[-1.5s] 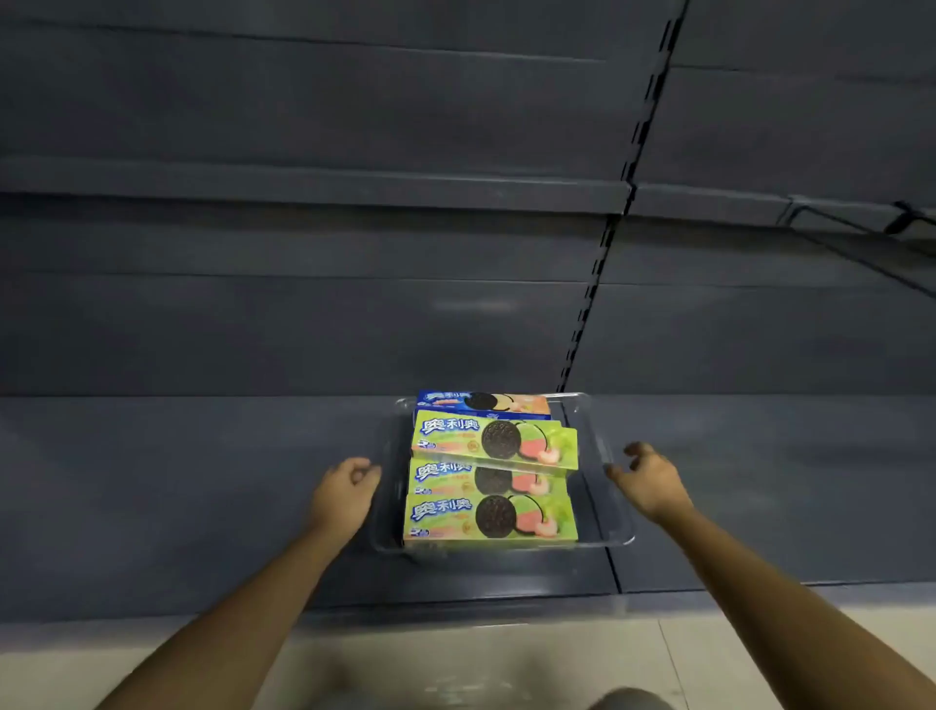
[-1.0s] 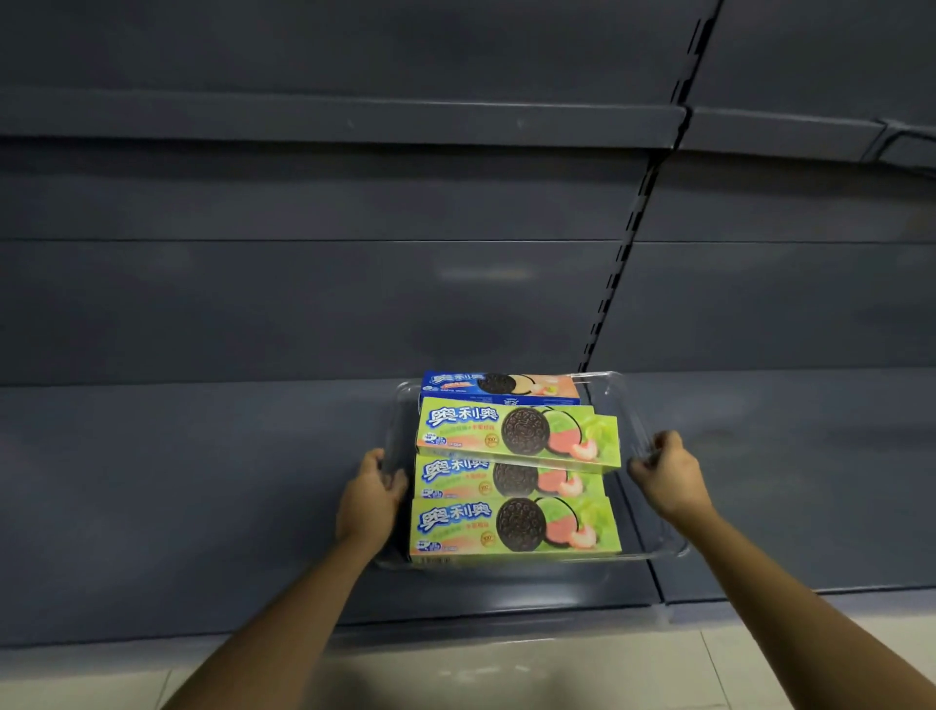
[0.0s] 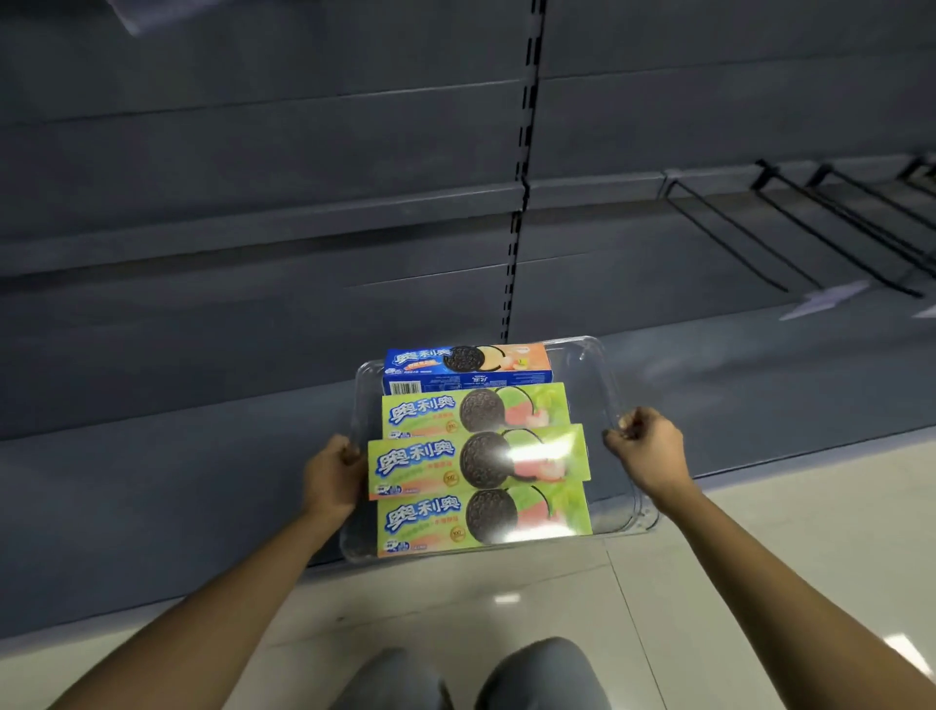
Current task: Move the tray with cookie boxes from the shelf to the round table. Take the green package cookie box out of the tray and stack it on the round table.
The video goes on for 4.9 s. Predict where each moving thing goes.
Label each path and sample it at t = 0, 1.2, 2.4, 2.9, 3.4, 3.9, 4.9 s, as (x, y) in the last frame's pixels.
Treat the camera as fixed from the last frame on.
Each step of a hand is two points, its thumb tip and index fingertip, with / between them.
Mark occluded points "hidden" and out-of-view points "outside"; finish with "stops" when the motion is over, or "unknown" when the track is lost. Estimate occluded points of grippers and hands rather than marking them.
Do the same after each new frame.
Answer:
clear plastic tray: (494, 452) outside hidden hidden hidden hidden hidden
green Oreo box: (478, 460) outside hidden hidden hidden hidden hidden
green Oreo box: (484, 518) outside hidden hidden hidden hidden hidden
green Oreo box: (475, 408) outside hidden hidden hidden hidden hidden
orange and blue Oreo box: (468, 365) outside hidden hidden hidden hidden hidden
left hand: (355, 454)/(359, 456) (700, 412)/(694, 461) unknown

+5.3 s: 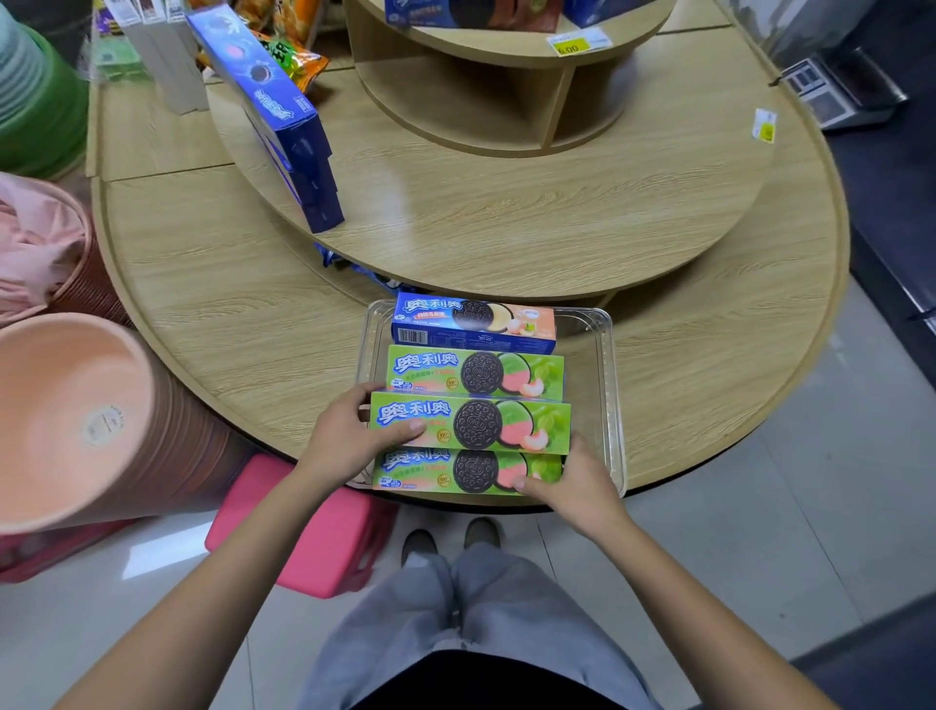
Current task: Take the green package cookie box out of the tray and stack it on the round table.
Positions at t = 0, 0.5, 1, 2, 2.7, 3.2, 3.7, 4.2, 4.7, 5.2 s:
green Oreo box: (469, 423) (455, 411) (457, 332) (500, 243) (492, 251) (484, 259) stops
green Oreo box: (468, 471) (466, 470) (481, 471) (539, 161) (504, 191) (492, 202) (485, 203) stops
left hand: (426, 427)/(398, 385) (407, 410)/(375, 378) (395, 334)/(367, 294) (461, 241)/(427, 211) (434, 246)/(427, 216) (423, 247)/(417, 220) (417, 250)/(398, 212) (403, 353)/(379, 334) (430, 424)/(402, 370) (411, 443)/(392, 395)
right hand: (507, 482)/(545, 442) (511, 489)/(542, 454) (549, 505)/(577, 456) (586, 208)/(615, 169) (555, 248)/(577, 196) (551, 259)/(569, 208) (545, 260)/(571, 196) (546, 353)/(567, 332) (520, 387)/(549, 362) (541, 396)/(558, 357)

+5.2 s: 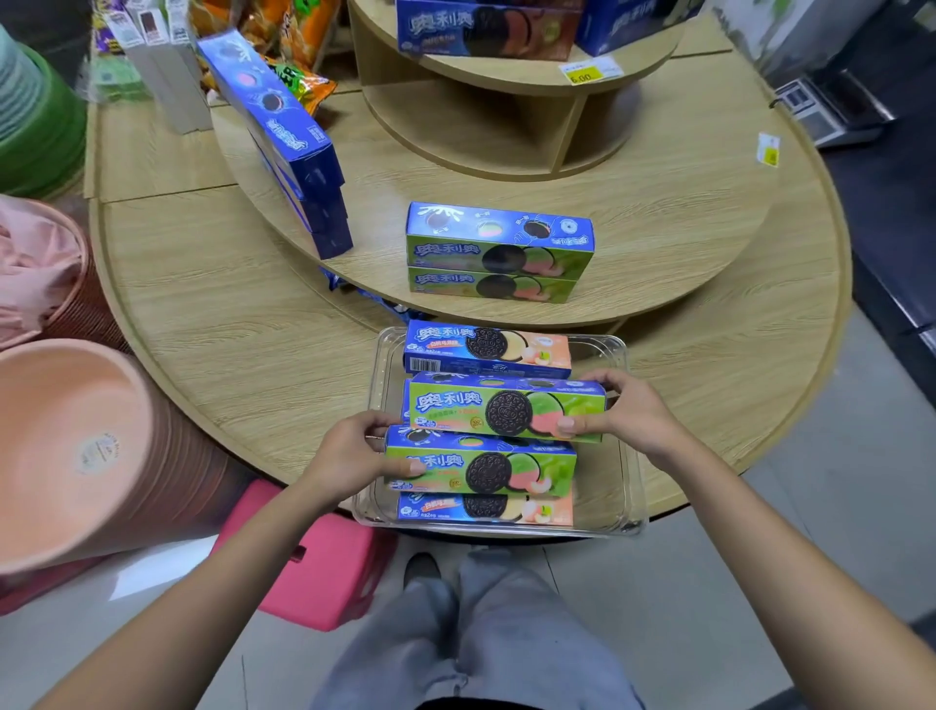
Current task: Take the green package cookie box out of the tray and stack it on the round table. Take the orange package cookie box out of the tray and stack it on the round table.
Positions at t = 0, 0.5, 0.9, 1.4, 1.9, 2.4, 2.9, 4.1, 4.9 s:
clear plastic tray: (502, 433) (502, 433) (502, 433) (502, 433) (502, 433) (502, 433) (502, 433) (502, 433) (515, 448)
green Oreo box: (481, 464) (484, 336) (514, 217) (518, 207) (514, 213) (511, 216) stops
green Oreo box: (505, 408) (556, 268) (539, 151) (526, 143) (525, 155) (522, 160) (520, 168) stops
left hand: (429, 482)/(405, 429) (416, 344)/(403, 285) (441, 220)/(426, 171) (446, 206)/(436, 162) (443, 211)/(428, 166) (430, 205)/(423, 161) (428, 277)/(407, 221) (379, 382)/(366, 367) (392, 433)/(380, 432)
right hand: (560, 430)/(576, 388) (617, 303)/(647, 243) (597, 189)/(633, 124) (585, 174)/(618, 109) (583, 189)/(614, 127) (593, 218)/(606, 159) (572, 293)/(584, 233) (612, 385)/(637, 357) (638, 444)/(646, 435)

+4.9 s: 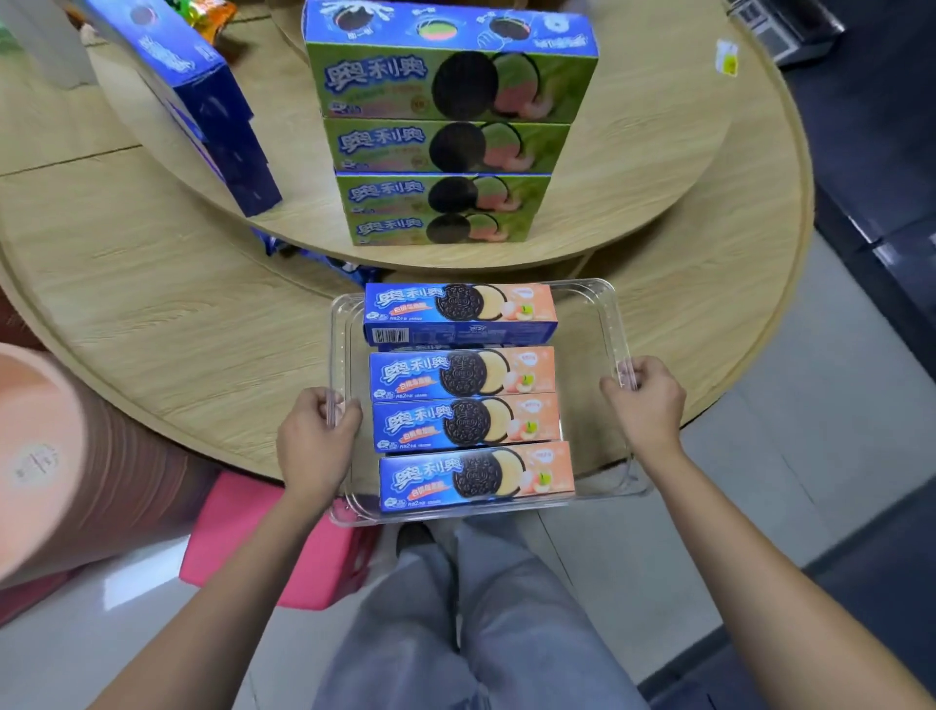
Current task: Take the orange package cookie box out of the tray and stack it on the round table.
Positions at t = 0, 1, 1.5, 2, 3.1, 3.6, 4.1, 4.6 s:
clear plastic tray: (486, 401) (784, 373) (782, 284) (751, 274) (733, 275) stops
orange and blue Oreo box: (461, 312) (729, 282) (726, 213) (693, 221) (686, 226) (685, 225) (721, 213) (765, 173)
orange and blue Oreo box: (462, 372) (743, 347) (746, 267) (719, 265) (713, 266) (712, 266) (732, 260) (761, 237)
orange and blue Oreo box: (467, 420) (716, 394) (721, 319) (699, 315) (674, 319) stops
orange and blue Oreo box: (477, 476) (779, 448) (785, 353) (763, 334) (740, 334) stops
left hand: (351, 401)/(338, 402) (639, 396)/(607, 396) (665, 321)/(644, 330) (662, 325)/(643, 339) (693, 280)/(639, 289) (694, 278)/(646, 294) (717, 286)/(669, 291) (745, 266)/(680, 260)
right hand: (613, 381)/(620, 371) (877, 321)/(890, 311) (854, 236)/(859, 226) (807, 217)/(802, 208) (760, 189)/(748, 174) (719, 198)/(720, 208) (757, 195)/(758, 183) (852, 144)/(769, 145)

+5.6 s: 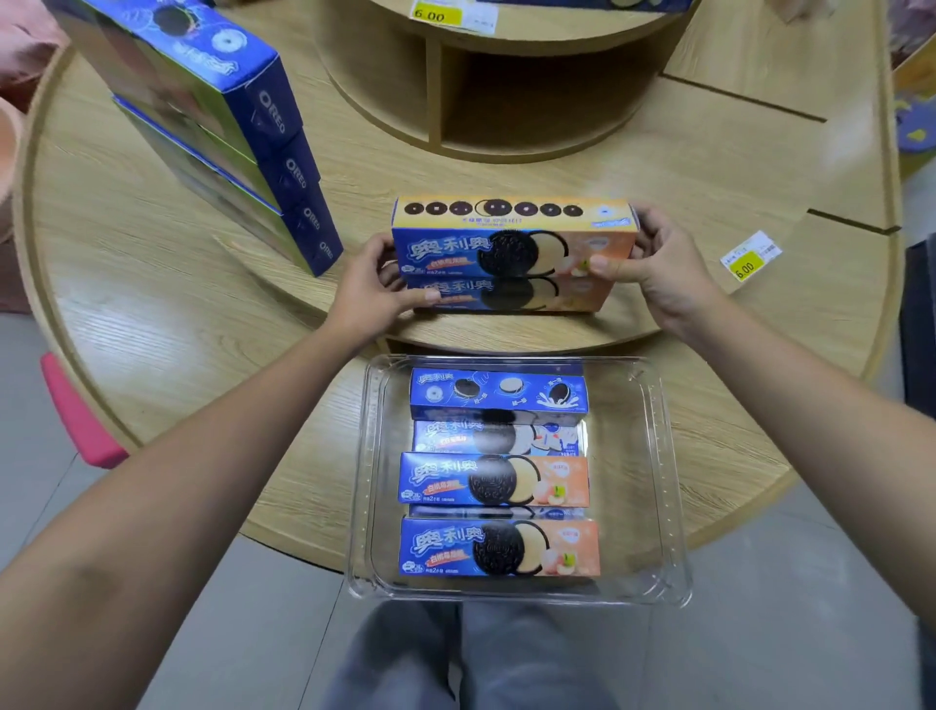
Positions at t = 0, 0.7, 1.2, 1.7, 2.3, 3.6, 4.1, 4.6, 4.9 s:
orange and blue Oreo box: (515, 239) (525, 254) (519, 257) (520, 265) (517, 275) stops
orange and blue Oreo box: (494, 480) (494, 480) (494, 480) (494, 480) (495, 472) (486, 465) (473, 460) (480, 302) (516, 186)
orange and blue Oreo box: (499, 547) (499, 547) (499, 547) (499, 547) (499, 547) (498, 550) (504, 554) (613, 401) (655, 243)
left hand: (433, 301)/(412, 252) (429, 299)/(416, 251) (418, 296)/(410, 250) (422, 298)/(410, 250) (442, 500)/(443, 438) (419, 504)/(417, 437) (400, 500)/(405, 431) (378, 364)/(369, 274) (427, 246)/(428, 162)
right hand: (589, 269)/(603, 217) (587, 302)/(610, 229) (584, 301)/(621, 205) (581, 309)/(617, 215) (573, 489)/(581, 439) (574, 611)/(569, 526) (585, 615)/(587, 528) (721, 508)/(734, 379) (789, 355)/(814, 218)

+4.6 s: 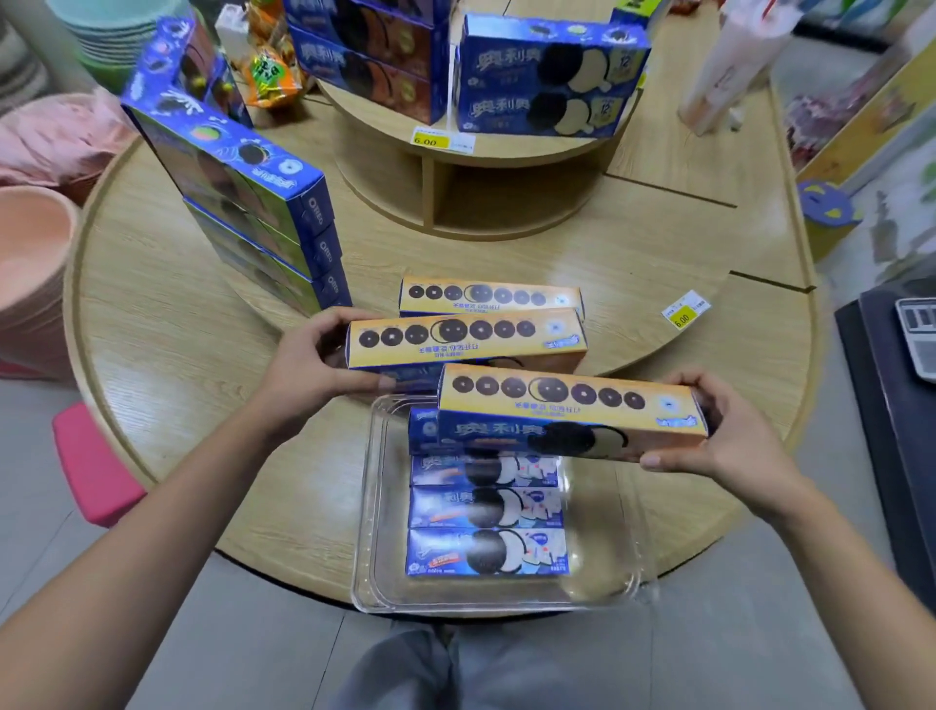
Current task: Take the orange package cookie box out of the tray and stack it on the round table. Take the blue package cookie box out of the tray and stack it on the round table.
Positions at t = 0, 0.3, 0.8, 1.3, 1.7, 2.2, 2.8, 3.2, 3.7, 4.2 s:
orange and blue Oreo box: (467, 345) (492, 257) (494, 281) (493, 292) stops
orange and blue Oreo box: (570, 414) (587, 294) (529, 216) (507, 239) stops
left hand: (389, 390)/(384, 323) (426, 302)/(427, 244) (428, 297)/(422, 248) (426, 286)/(417, 246) (417, 279)/(413, 241) (418, 279)/(414, 240) (416, 286)/(414, 244) (390, 348)/(376, 312) (391, 512)/(377, 506) (395, 513)/(375, 514)
right hand: (646, 481)/(656, 392) (669, 362)/(686, 277) (590, 266)/(615, 201) (572, 284)/(590, 224) (581, 301)/(587, 255) (584, 299)/(588, 256) (581, 296)/(583, 255) (602, 361)/(616, 324) (598, 503)/(618, 502) (629, 512)/(654, 532)

